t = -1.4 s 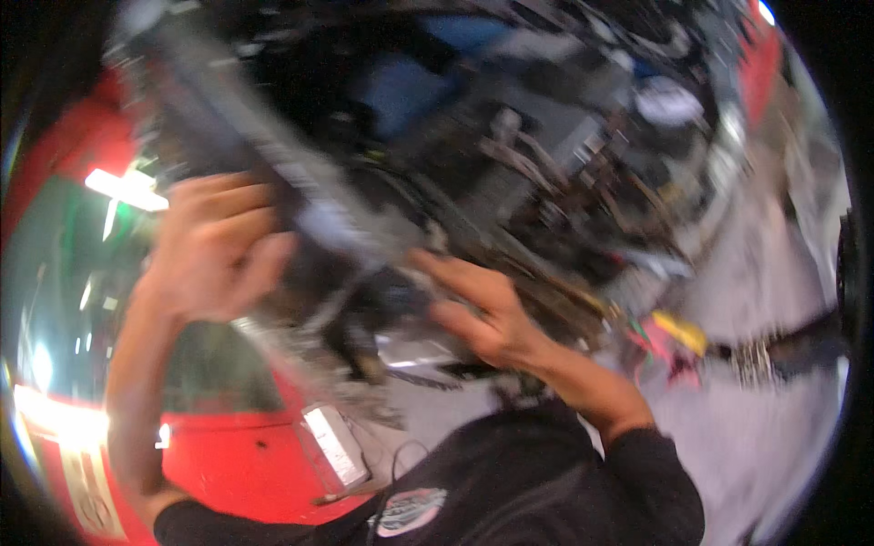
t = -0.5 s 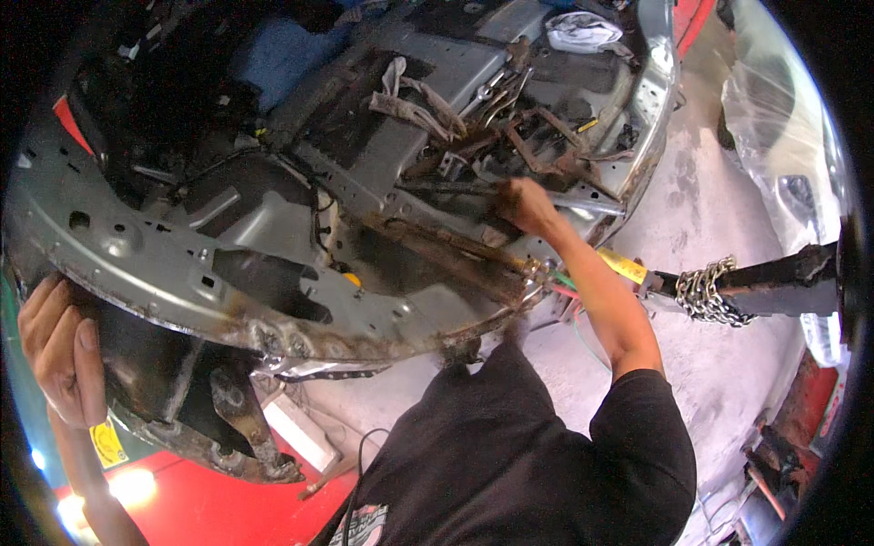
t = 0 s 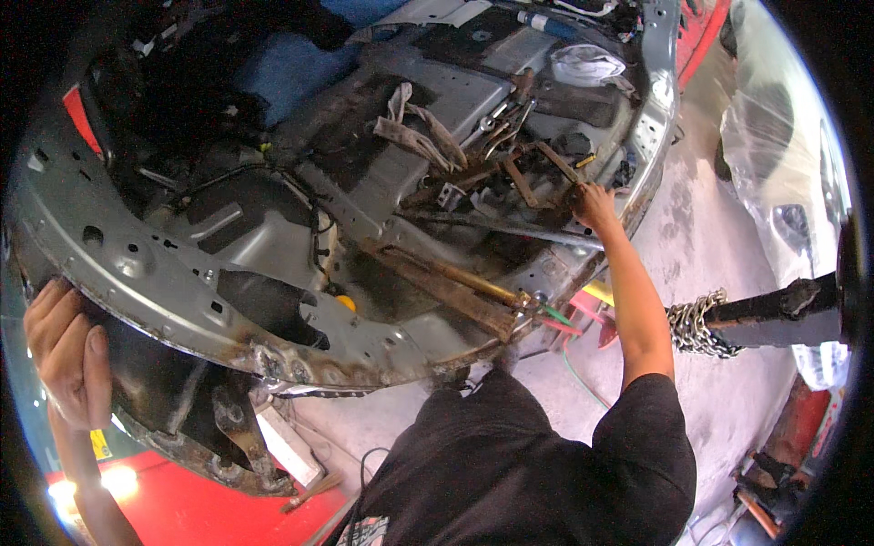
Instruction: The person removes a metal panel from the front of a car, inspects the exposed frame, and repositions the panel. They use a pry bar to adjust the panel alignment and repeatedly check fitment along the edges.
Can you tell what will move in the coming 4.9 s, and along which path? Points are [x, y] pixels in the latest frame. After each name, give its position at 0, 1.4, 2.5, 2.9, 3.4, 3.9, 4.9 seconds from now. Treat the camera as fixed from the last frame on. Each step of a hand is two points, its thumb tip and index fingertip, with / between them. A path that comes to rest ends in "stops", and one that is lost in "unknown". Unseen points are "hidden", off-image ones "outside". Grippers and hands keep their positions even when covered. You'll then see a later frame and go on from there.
silver car quarter panel: [157, 389] [162, 418] [128, 397] [49, 293] [47, 300] [37, 298] [71, 300]
left hand: [86, 337]/[79, 319] [78, 341]/[75, 317] [101, 377]/[86, 402] [114, 318]/[99, 340] [114, 312]/[95, 345] [113, 309]/[98, 336] unknown
right hand: [575, 209]/[579, 186] [544, 173]/[539, 167] [490, 272]/[473, 253] [507, 260]/[504, 235] [511, 261]/[504, 238] [513, 253]/[507, 236] [516, 247]/[508, 243]

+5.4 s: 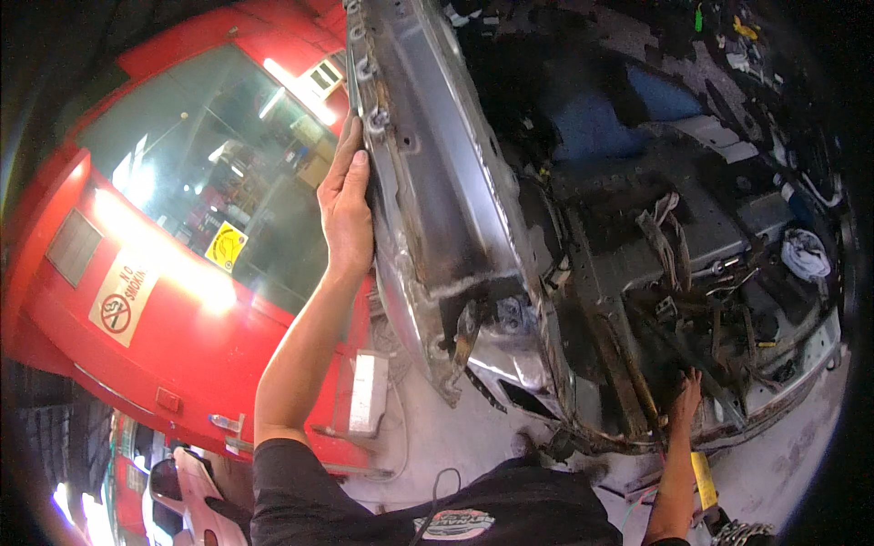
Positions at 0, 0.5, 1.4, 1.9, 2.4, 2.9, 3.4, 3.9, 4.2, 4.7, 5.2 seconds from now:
silver car quarter panel: [410, 205] [413, 226] [420, 255] [426, 250] [429, 250] [437, 251] [438, 249] [438, 253] [438, 257] [437, 256] [453, 264]
left hand: [361, 152]/[360, 123] [370, 206]/[361, 166] [379, 238]/[372, 186] [380, 255]/[372, 198] [401, 294]/[379, 230] [405, 300]/[375, 230] [415, 306]/[380, 230] [432, 312]/[392, 229] [427, 313]/[389, 234] [428, 315]/[386, 232] [427, 313]/[392, 242]
right hand: [689, 379]/[683, 371] [687, 382]/[685, 372] [651, 387]/[647, 365] [471, 377]/[455, 340] [474, 373]/[455, 346] [475, 357]/[479, 317] [451, 351]/[469, 295] [453, 352]/[472, 290] [481, 371]/[482, 329] [461, 373]/[453, 357] [471, 377]/[463, 360]

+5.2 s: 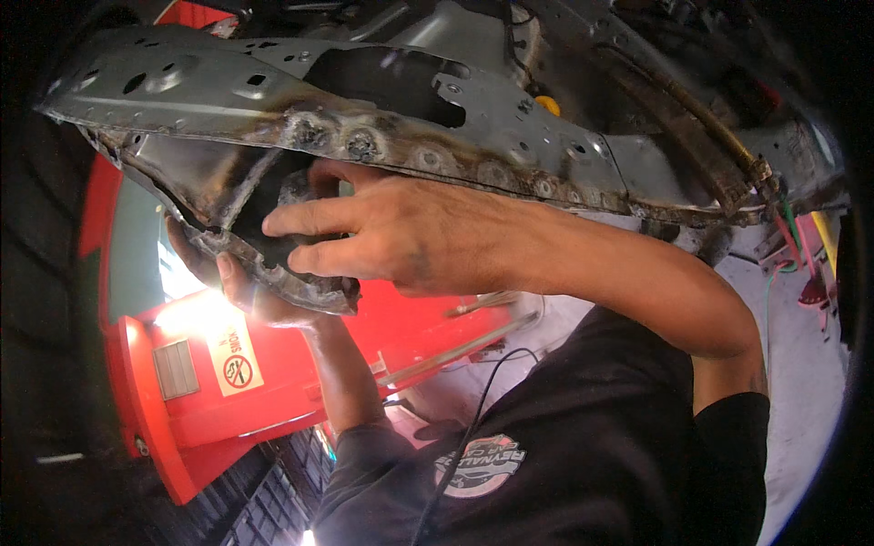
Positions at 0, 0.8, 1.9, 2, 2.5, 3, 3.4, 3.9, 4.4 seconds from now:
silver car quarter panel: [205, 191] [278, 224] [281, 145] [276, 164] [344, 148] [344, 100] [356, 158] [379, 173] [389, 172]
left hand: [226, 256]/[183, 218] [540, 284]/[544, 271] [470, 252]/[473, 240] [425, 223]/[414, 205] [353, 176]/[299, 147] [392, 198]/[361, 195] [363, 152]/[329, 150] [373, 171]/[346, 155] [386, 179]/[357, 166]
right hand: [362, 260]/[310, 262] [362, 217]/[308, 230] [314, 267]/[265, 237] [317, 256]/[261, 247] [275, 149]/[199, 165] [245, 131]/[192, 141] [251, 244]/[211, 210] [286, 240]/[270, 225] [286, 192]/[290, 181]

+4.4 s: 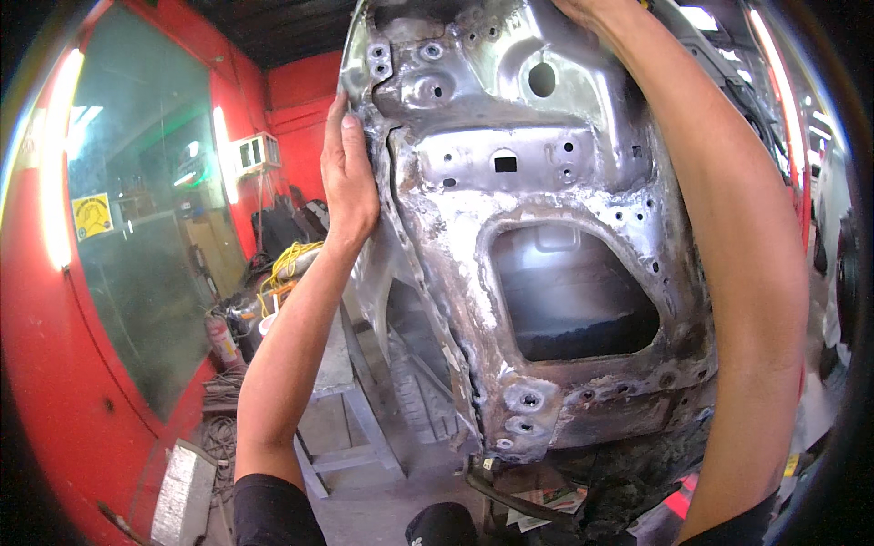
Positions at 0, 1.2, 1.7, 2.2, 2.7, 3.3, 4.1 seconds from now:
silver car quarter panel: [358, 123] [337, 157] [339, 179] [355, 179] [360, 170] [373, 172] [393, 171]
left hand: [349, 120]/[346, 97] [374, 200]/[372, 163] [392, 219]/[375, 181] [406, 249]/[377, 208] [397, 203]/[370, 160] [400, 234]/[376, 197] [402, 249]/[373, 208]

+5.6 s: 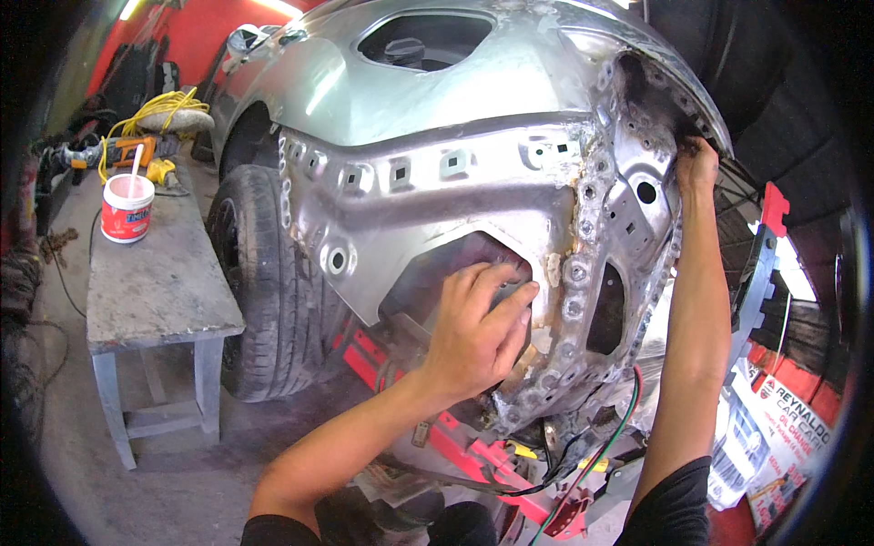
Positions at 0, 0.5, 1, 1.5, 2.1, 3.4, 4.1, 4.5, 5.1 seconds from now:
silver car quarter panel: [457, 123] [446, 125] [444, 128] [444, 127] [449, 133] [446, 130] [436, 124] [446, 116] [457, 110]
left hand: [522, 316]/[533, 289] [451, 234]/[479, 239] [436, 228]/[481, 236] [476, 263]/[479, 233] [475, 237]/[439, 174] [390, 213]/[347, 163] [412, 218]/[408, 167] [486, 213]/[493, 158] [515, 234]/[537, 176]

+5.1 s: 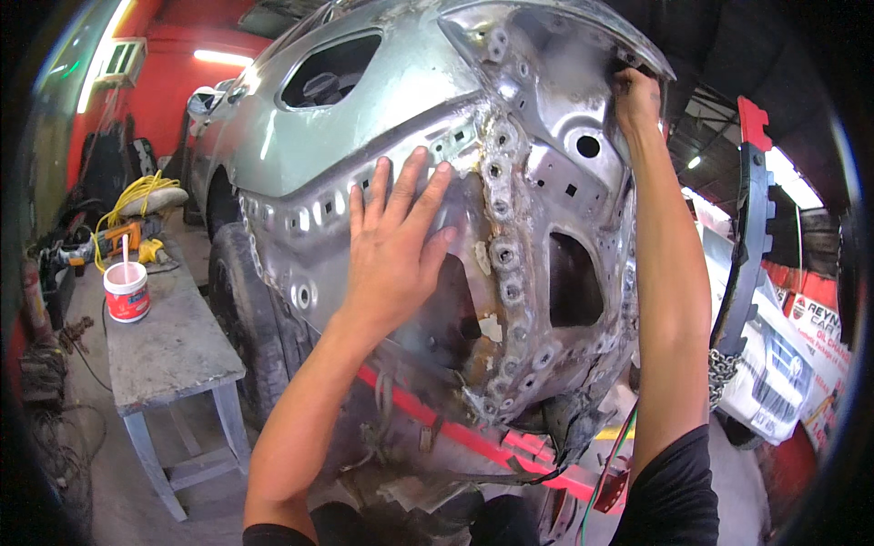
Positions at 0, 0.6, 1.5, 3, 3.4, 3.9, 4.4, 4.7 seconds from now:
silver car quarter panel: [376, 130] [375, 137] [394, 116] [426, 77] [445, 62] [475, 64] [474, 79] [469, 86]
left hand: [446, 233]/[447, 172] [481, 269]/[478, 215] [485, 261]/[486, 221] [454, 213]/[418, 234] [456, 195]/[424, 224] [453, 182]/[434, 215] [438, 217]/[405, 246] [437, 218]/[394, 265]
right hand: [618, 69]/[624, 65] [619, 65]/[621, 64] [608, 72]/[607, 71] [615, 126]/[611, 114] [617, 125]/[611, 115] [606, 119]/[599, 111] [609, 113]/[604, 104] [603, 119]/[601, 109]

